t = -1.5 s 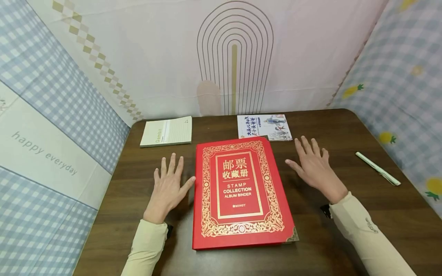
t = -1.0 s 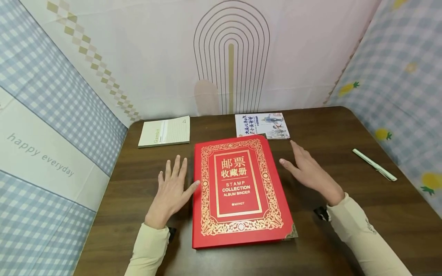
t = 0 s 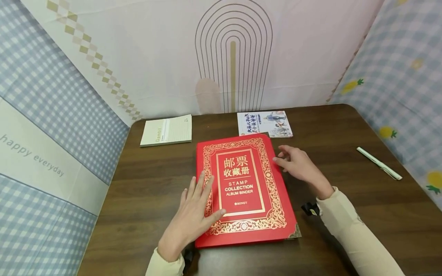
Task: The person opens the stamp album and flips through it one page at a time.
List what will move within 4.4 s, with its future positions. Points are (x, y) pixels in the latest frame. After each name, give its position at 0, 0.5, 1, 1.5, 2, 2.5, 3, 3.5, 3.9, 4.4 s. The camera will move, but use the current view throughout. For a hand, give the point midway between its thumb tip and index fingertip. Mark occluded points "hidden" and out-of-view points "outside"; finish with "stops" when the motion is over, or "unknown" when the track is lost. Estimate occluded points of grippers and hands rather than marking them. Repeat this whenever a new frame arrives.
left hand: (220, 194) (235, 211) (246, 222) (250, 226) (248, 225) (246, 226) (245, 225) (237, 223) (229, 224) (220, 224)
right hand: (278, 154) (275, 157) (276, 155) (274, 151) (271, 146) (269, 144) (269, 141) (263, 142) (261, 148) (255, 158)

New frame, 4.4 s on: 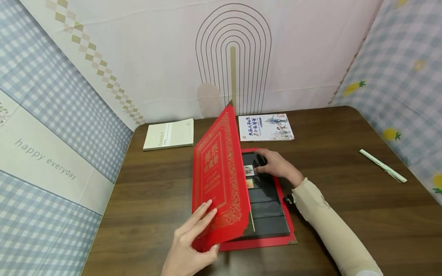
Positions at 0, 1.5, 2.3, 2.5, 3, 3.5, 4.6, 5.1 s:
red stamp album binder: (235, 189) (230, 196) (212, 195) (206, 196) (202, 199) stops
left hand: (219, 225) (188, 222) (150, 224) (133, 226) (109, 235) (99, 243) (91, 249) (108, 242)

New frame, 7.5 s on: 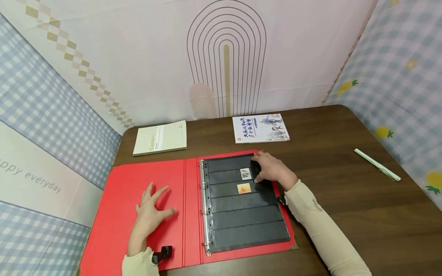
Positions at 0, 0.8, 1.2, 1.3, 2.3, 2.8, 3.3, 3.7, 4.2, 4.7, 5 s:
right hand: (254, 169) (254, 168) (254, 170) (254, 170) (255, 167) (260, 161) (268, 166) (269, 170) (271, 174) (271, 172) (269, 169)

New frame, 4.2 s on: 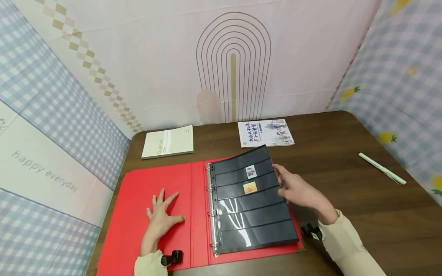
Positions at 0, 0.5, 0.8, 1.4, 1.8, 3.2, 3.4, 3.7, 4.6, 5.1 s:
right hand: (277, 176) (277, 174) (275, 170) (266, 164) (260, 161) (227, 153) (223, 153) (219, 155) (205, 159) (197, 160)

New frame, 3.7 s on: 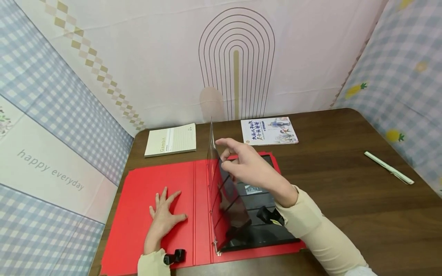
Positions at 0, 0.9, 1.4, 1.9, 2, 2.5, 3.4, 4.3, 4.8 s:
left hand: (184, 204) (181, 182) (195, 163) (194, 166) (191, 167) (172, 174) (152, 180) (145, 189) (142, 195)
right hand: (221, 154) (207, 158) (199, 159) (202, 158) (205, 159) (224, 158) (244, 163) (254, 165) (260, 164)

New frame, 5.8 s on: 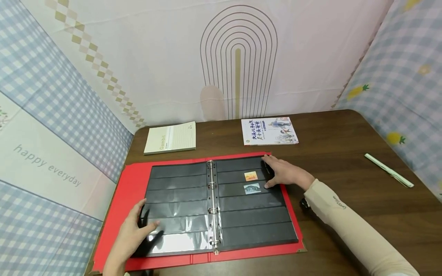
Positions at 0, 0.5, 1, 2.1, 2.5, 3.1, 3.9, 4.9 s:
left hand: (156, 209) (163, 205) (186, 205) (193, 213) stops
right hand: (264, 171) (264, 172) (263, 172) (271, 169) (281, 176) (280, 173) (271, 162) (255, 150)

